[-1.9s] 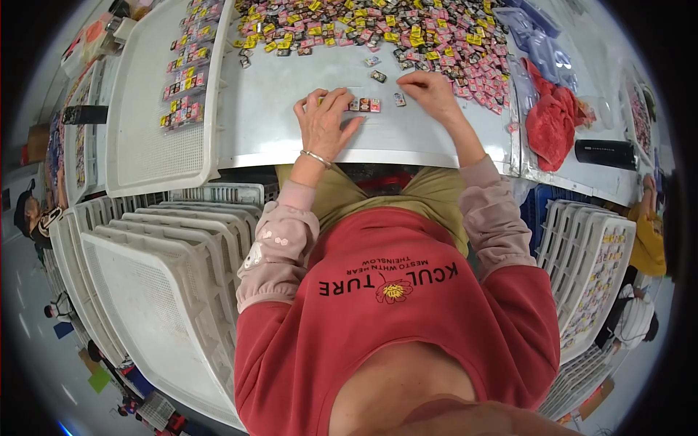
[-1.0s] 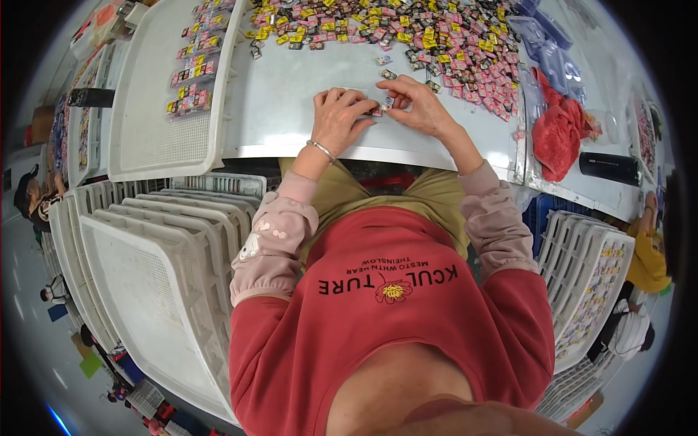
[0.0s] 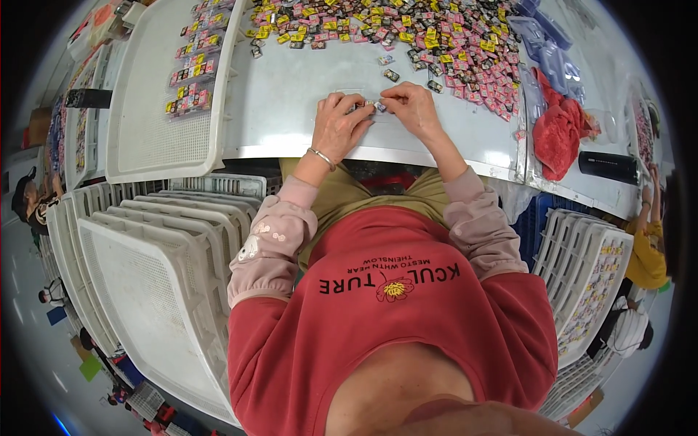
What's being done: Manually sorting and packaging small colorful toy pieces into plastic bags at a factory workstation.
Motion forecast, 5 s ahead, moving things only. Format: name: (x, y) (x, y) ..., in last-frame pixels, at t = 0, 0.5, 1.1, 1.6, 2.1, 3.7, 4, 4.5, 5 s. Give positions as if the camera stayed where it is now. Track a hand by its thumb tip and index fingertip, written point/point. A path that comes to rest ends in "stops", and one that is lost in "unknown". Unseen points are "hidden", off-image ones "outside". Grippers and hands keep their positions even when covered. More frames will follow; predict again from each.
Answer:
small black toy piece: (392, 75) (392, 75) (392, 75) (392, 75) (392, 75) (344, 93) (344, 94) (351, 88) (352, 88)
left hand: (367, 124)/(373, 110) (367, 123)/(372, 109) (367, 123)/(371, 110) (367, 123)/(372, 108) (367, 123)/(371, 109) (342, 126)/(341, 109) stops
right hand: (383, 101)/(383, 94) (378, 109)/(379, 105) (385, 112)/(383, 104) (383, 110)/(378, 102) (383, 111)/(380, 110) (358, 85)/(347, 83) (352, 89)/(346, 85) (355, 86)/(351, 84) (358, 84)/(349, 81)

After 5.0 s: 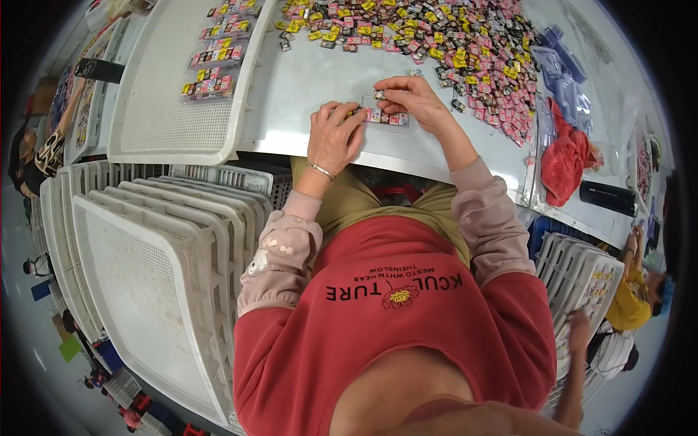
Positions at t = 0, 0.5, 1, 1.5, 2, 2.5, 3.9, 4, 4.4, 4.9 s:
small black toy piece: (380, 95) (379, 94) (375, 94) (378, 81) (378, 84) (366, 101) hidden hidden hidden (363, 103)
left hand: (360, 129)/(366, 114) (361, 129)/(365, 112) (360, 129)/(365, 114) (370, 89)/(369, 77) (359, 80)/(351, 63) (358, 122)/(366, 103) (353, 124)/(352, 110) (351, 126)/(349, 112) (362, 125)/(367, 113) (364, 126)/(367, 113)
right hand: (385, 92)/(376, 87) (383, 94)/(376, 88) (380, 93)/(374, 83) (384, 87)/(378, 75) (380, 95)/(376, 78) (369, 109)/(368, 96) (345, 101)/(346, 96) (340, 101)/(343, 93) (362, 100)/(361, 93) (369, 93)/(367, 92)

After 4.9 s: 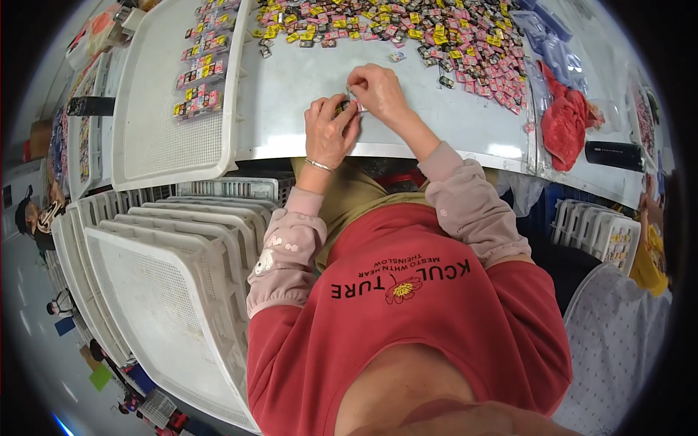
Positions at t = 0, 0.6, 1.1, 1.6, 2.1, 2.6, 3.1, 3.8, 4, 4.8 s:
small black toy piece: (351, 95) (354, 93) (354, 92) (354, 93) (354, 87) (355, 80) (372, 76) (361, 90) (355, 87) (351, 93)
left hand: (356, 118)/(356, 104) (355, 118)/(357, 104) (354, 118)/(356, 104) (357, 119)/(356, 106) (357, 119)/(356, 107) (351, 82)/(347, 71) (366, 83)/(362, 73) (336, 110)/(335, 97) (352, 122)/(353, 106) (351, 123)/(354, 106)
right hand: (355, 84)/(354, 84) (359, 90)/(355, 87) (370, 81)/(357, 77) (363, 91)/(357, 88) (353, 87)/(343, 72) (362, 81)/(356, 67) (379, 85)/(375, 68) (364, 97)/(359, 84) (360, 94)/(352, 84) (355, 96)/(354, 94)

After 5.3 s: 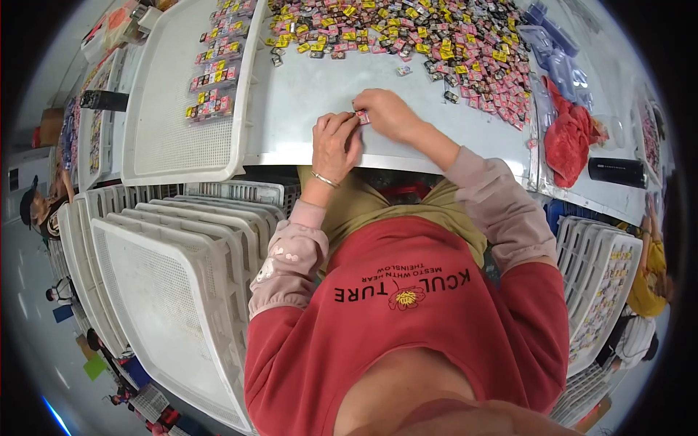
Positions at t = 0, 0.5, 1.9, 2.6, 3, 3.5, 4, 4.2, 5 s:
small yellow toy piece: hidden hidden (409, 80) (374, 98) (373, 101) (384, 100) stops
clear plastic blister tray with toy pieces: (363, 117) (380, 109) (380, 109) (378, 113) (375, 112) (384, 112) stops
left hand: (356, 133)/(357, 119) (374, 136)/(369, 102) (349, 116)/(350, 100) (375, 126)/(372, 103) (375, 128)/(370, 104) (384, 130)/(378, 85) (372, 121)/(368, 87) (361, 114)/(360, 95) (407, 118)/(409, 109)
right hand: (368, 112)/(363, 110) (489, 105)/(487, 97) (419, 82)/(414, 75) (380, 95)/(377, 94) (383, 101)/(375, 94) (547, 145)/(548, 135) (521, 144)/(527, 139) (525, 139)/(525, 134) (521, 132)/(522, 123)

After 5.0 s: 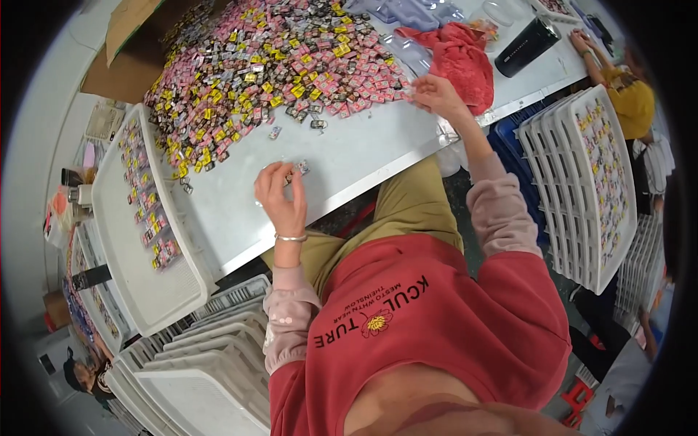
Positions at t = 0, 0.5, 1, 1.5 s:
small pink toy piece: hidden (389, 62) (303, 139) (272, 162)
left hand: (296, 173)/(292, 164) (268, 197)/(263, 186) (292, 147)/(293, 138) (264, 167)/(265, 159)
right hand: (408, 97)/(405, 87) (395, 72)/(392, 63) (309, 141)/(289, 127) (277, 157)/(270, 151)

